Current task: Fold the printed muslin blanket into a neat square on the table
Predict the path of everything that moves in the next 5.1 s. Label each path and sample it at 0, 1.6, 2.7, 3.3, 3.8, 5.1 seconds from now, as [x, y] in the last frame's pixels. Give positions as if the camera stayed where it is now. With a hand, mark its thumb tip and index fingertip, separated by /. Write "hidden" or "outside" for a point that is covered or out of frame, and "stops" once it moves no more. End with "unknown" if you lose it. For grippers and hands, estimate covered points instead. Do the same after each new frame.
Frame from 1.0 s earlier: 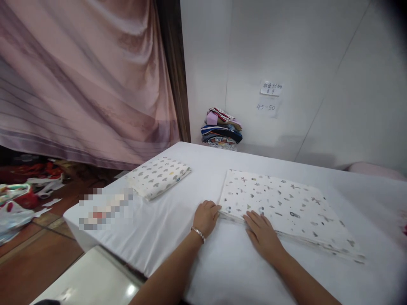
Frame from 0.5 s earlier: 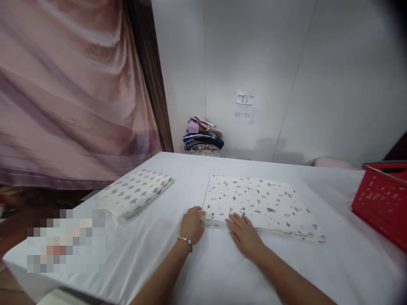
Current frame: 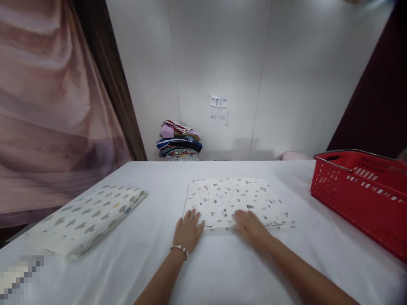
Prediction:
white animal-print muslin blanket: [234, 202] [228, 205] [226, 207] [226, 208] [226, 208] [227, 215]
left hand: [201, 224]/[199, 214] [192, 181]/[194, 180] [168, 236]/[180, 232] [199, 223]/[198, 213] unknown
right hand: [237, 227]/[233, 218] [262, 177]/[261, 176] [287, 229]/[277, 224] [251, 226]/[243, 211] [253, 221]/[252, 210] [265, 212]/[258, 209]

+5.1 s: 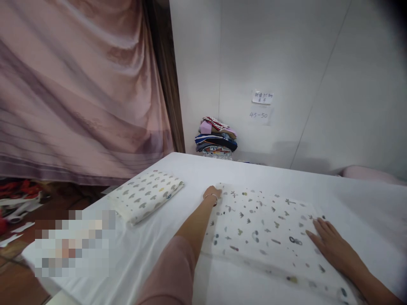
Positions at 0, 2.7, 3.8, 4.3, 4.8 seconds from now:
white animal-print muslin blanket: [268, 232] [261, 239] [272, 215] [274, 213] [254, 211]
left hand: [220, 191]/[216, 193] [200, 200]/[196, 196] [239, 167]/[234, 160] [233, 189]/[228, 192] unknown
right hand: [318, 242]/[307, 233] [324, 266]/[324, 240] [292, 203]/[297, 199] [314, 218]/[312, 227] [300, 253]/[294, 241]

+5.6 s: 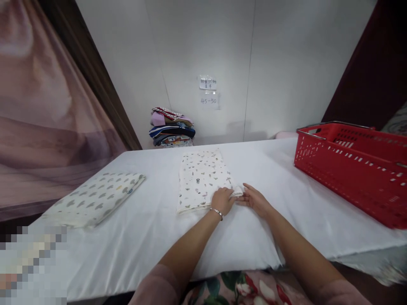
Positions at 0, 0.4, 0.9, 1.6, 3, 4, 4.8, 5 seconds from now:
right hand: [243, 189]/[243, 183] [238, 196]/[240, 184] [239, 197]/[240, 185] [238, 195]/[240, 184] stops

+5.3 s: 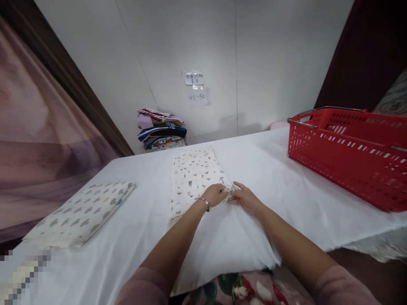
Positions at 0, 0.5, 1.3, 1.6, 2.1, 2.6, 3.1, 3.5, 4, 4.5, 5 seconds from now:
left hand: [228, 192]/[225, 198] [225, 191]/[224, 196] [226, 194]/[226, 195] [226, 195]/[227, 195] [228, 193]/[227, 196] [228, 194]/[229, 193] [229, 195]/[229, 194] [226, 197]/[226, 192] [181, 211]/[184, 206] [175, 215]/[173, 209] [170, 217]/[172, 208]

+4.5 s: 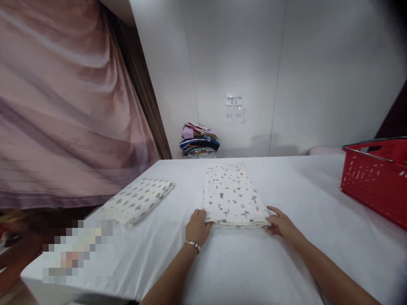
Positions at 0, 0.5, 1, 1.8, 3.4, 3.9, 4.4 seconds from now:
left hand: [207, 221]/[206, 214] [203, 221]/[205, 213] [196, 230]/[200, 225] [191, 233]/[196, 227] [215, 192]/[208, 186] [216, 182]/[209, 178] [218, 183]/[211, 178]
right hand: [266, 217]/[266, 207] [263, 217]/[264, 207] [263, 228]/[265, 213] [261, 234]/[256, 225] unknown

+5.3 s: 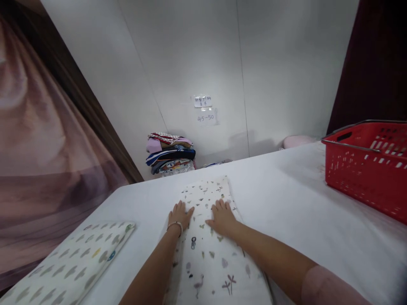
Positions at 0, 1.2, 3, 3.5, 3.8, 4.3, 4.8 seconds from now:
left hand: [193, 209]/[184, 203] [193, 209]/[185, 204] [179, 227]/[178, 220] [177, 230]/[177, 218] [177, 231]/[177, 219] [177, 231]/[177, 218] [177, 232]/[182, 222]
right hand: [205, 220]/[212, 204] [208, 195]/[215, 185] [183, 188]/[186, 185] unknown

